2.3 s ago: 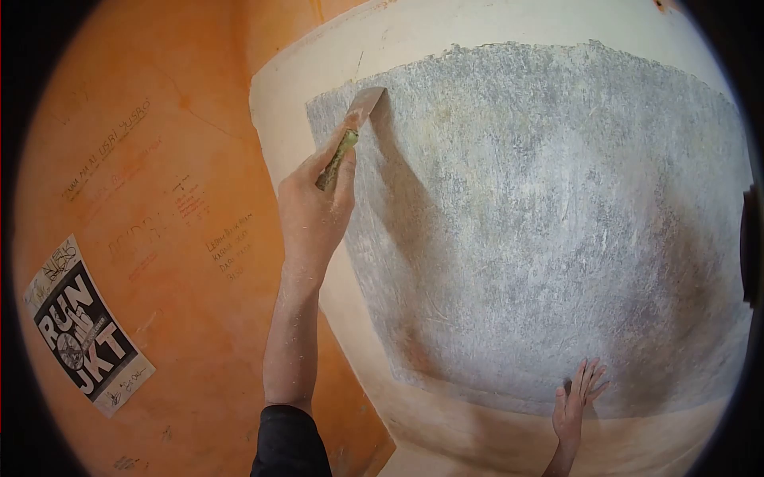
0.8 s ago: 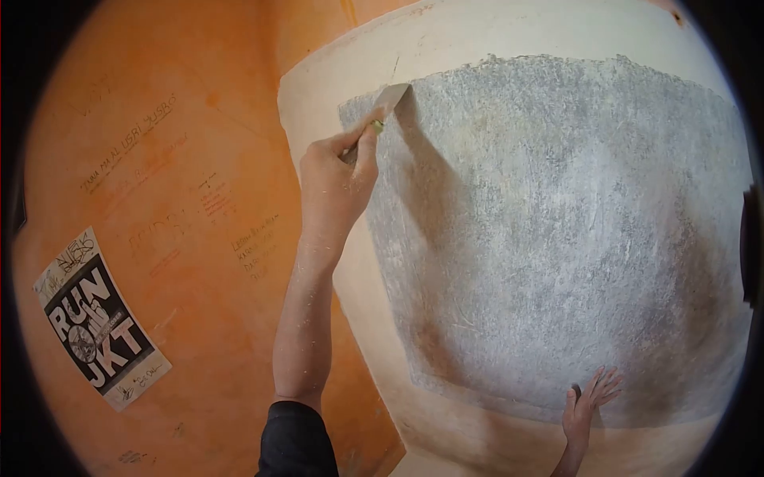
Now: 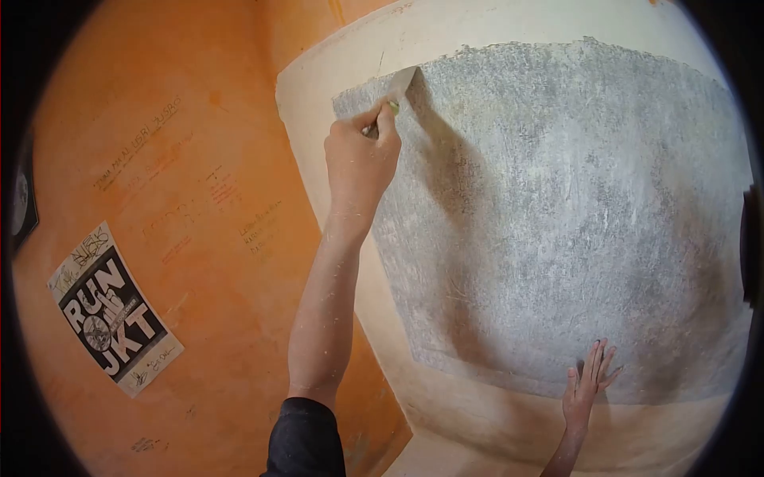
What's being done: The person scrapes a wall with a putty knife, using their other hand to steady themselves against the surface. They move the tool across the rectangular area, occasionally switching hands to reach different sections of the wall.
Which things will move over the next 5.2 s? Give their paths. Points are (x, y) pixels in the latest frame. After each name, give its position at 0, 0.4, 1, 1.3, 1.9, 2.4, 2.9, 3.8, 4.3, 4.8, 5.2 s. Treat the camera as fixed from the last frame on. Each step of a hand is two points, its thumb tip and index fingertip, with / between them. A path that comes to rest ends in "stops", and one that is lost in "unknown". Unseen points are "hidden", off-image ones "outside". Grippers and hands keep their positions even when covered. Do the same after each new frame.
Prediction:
putty knife with green handle: (389, 100) (403, 96) (434, 86) (436, 86) (408, 91) (373, 105) (354, 114) (336, 134) (532, 99) (532, 93) (557, 80)
left hand: (386, 115)/(387, 108) (407, 109)/(399, 104) (431, 93)/(422, 90) (435, 99)/(428, 96) (407, 100)/(408, 95) (376, 120)/(380, 110) (353, 128)/(359, 121) (327, 142)/(332, 123) (527, 120)/(532, 103) (542, 110)/(530, 96) (568, 110)/(559, 103)
right hand: (573, 368)/(597, 343) (602, 376)/(623, 354) (614, 377)/(635, 355) (615, 378)/(635, 355) (645, 265)/(655, 235) (645, 268)/(655, 238) (644, 266)/(653, 235) (644, 267)/(653, 236) (644, 267)/(655, 237) (643, 269)/(653, 238) (638, 271)/(649, 240)

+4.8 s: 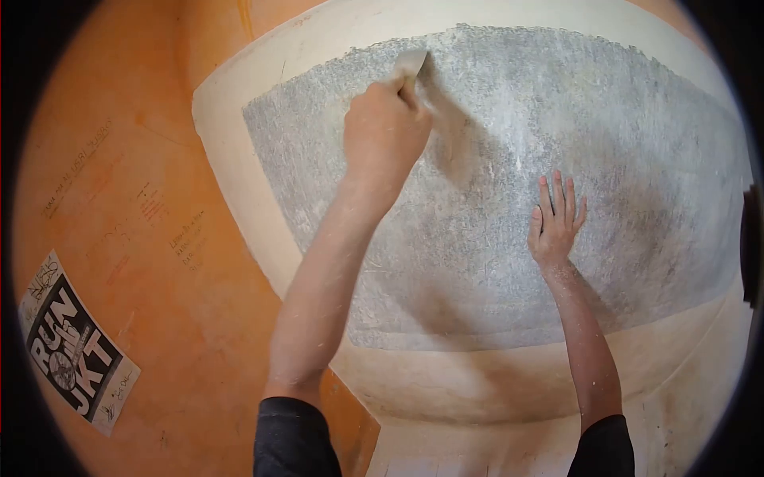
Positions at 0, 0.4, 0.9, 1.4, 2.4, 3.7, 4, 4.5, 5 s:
putty knife with green handle: (401, 76) (421, 63) (447, 63) (463, 54) (549, 68) (528, 191) (502, 116) (456, 66) (450, 69)
left hand: (408, 88)/(402, 80) (430, 83)/(425, 80) (454, 69)/(439, 65) (477, 69)/(459, 64) (558, 72)/(539, 68) (427, 287)/(421, 266) (371, 326)/(362, 316) (362, 318)/(340, 306) (353, 331)/(334, 313)
right hand: (540, 207)/(544, 179) (536, 210)/(540, 182) (537, 214)/(538, 185) (572, 232)/(573, 206) (583, 240)/(581, 215) (530, 212)/(549, 181) (505, 145)/(504, 113) (458, 86)/(461, 63) (456, 98)/(457, 71)

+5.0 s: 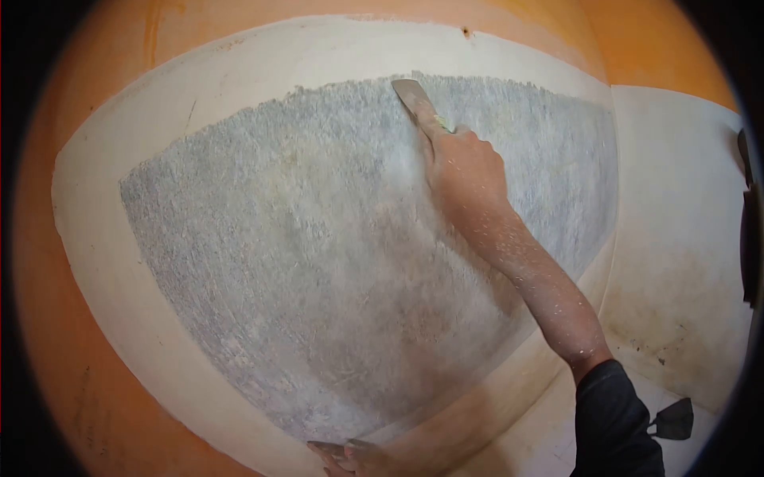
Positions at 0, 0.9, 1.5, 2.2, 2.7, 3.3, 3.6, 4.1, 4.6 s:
putty knife with green handle: (430, 117) (437, 128) (405, 131) (386, 121) (400, 115) (419, 132) (411, 126) (365, 126) (339, 125)
left hand: (352, 452)/(313, 445) (245, 358)/(221, 330) (253, 366)/(228, 337) stops
right hand: (443, 147)/(432, 119) (441, 147)/(430, 117) (419, 167)/(408, 133) (398, 158)/(392, 142) (417, 145)/(407, 132) (425, 143)/(408, 125) (412, 134)/(400, 116) (380, 145)/(378, 136) (348, 157)/(339, 131)

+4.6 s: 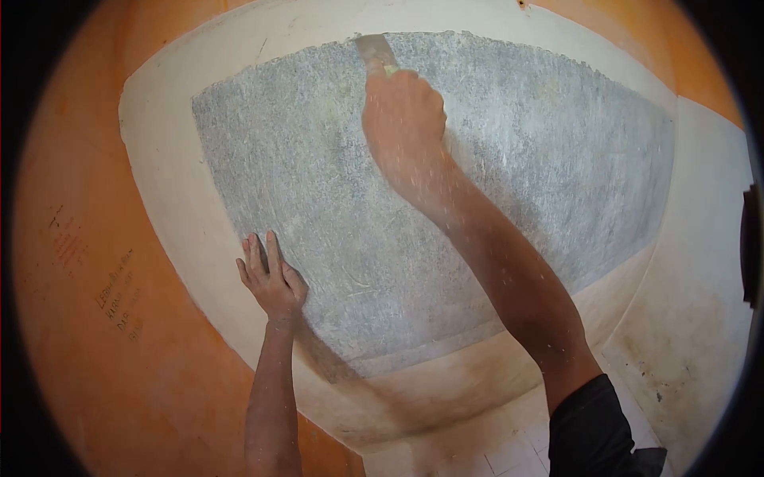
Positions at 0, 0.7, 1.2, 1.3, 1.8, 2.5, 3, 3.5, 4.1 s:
putty knife with green handle: (386, 67) (380, 63) (355, 62) (358, 71) (339, 66) (335, 84) (317, 93) (279, 95) (249, 96)
right hand: (390, 92)/(386, 71) (382, 74)/(382, 70) (370, 94)/(364, 82) (369, 94)/(366, 86) (338, 78)/(335, 61) (344, 107)/(345, 96) (316, 108)/(318, 92) (282, 126)/(289, 117) (257, 127)/(257, 108)

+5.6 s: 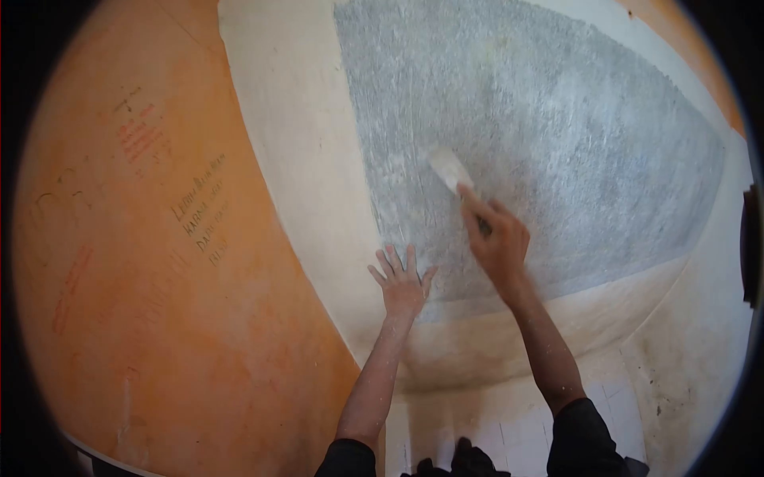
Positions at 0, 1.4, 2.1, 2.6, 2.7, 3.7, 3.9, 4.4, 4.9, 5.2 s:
putty knife with green handle: (464, 191) (432, 306) (431, 310) (432, 308) (431, 309) (412, 321) (409, 307) (406, 293) (409, 306) (421, 285)
left hand: (433, 271)/(404, 246) (366, 303)/(337, 292) unknown
right hand: (471, 215)/(465, 186) (430, 316)/(425, 324) (428, 314)/(424, 325) (431, 311)/(425, 322) (428, 315)/(422, 326) (409, 327)/(408, 339) (405, 317)/(401, 327) (402, 306)/(399, 317) (408, 310)/(403, 321) (420, 292)/(414, 301)

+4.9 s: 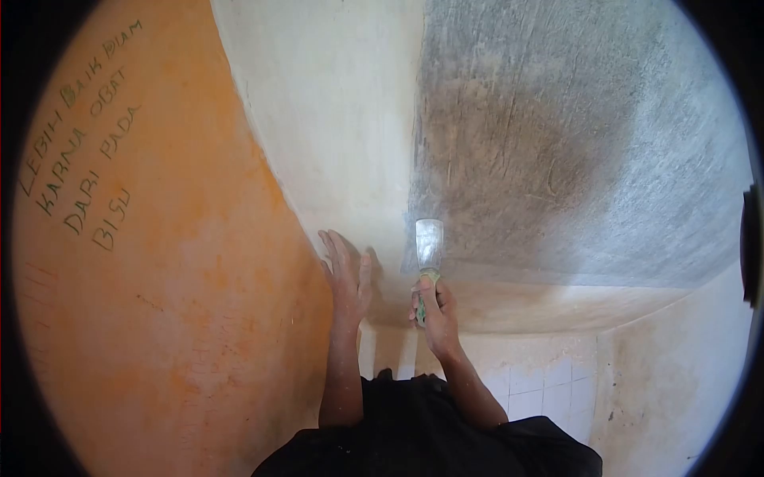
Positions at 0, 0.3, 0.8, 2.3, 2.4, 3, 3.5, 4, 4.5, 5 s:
putty knife with green handle: (427, 271) (451, 248) (455, 217) (463, 132) (489, 73) (480, 202) (472, 279) (477, 291) (470, 297) (454, 298)
right hand: (426, 278)/(415, 288) (448, 260)/(436, 266) (455, 228)/(432, 250) (456, 148)/(434, 183) (482, 82)/(455, 120) (481, 213)/(460, 236) (466, 287)/(461, 303) (473, 298)/(469, 311) (465, 301)/(462, 315) (452, 305)/(448, 320)

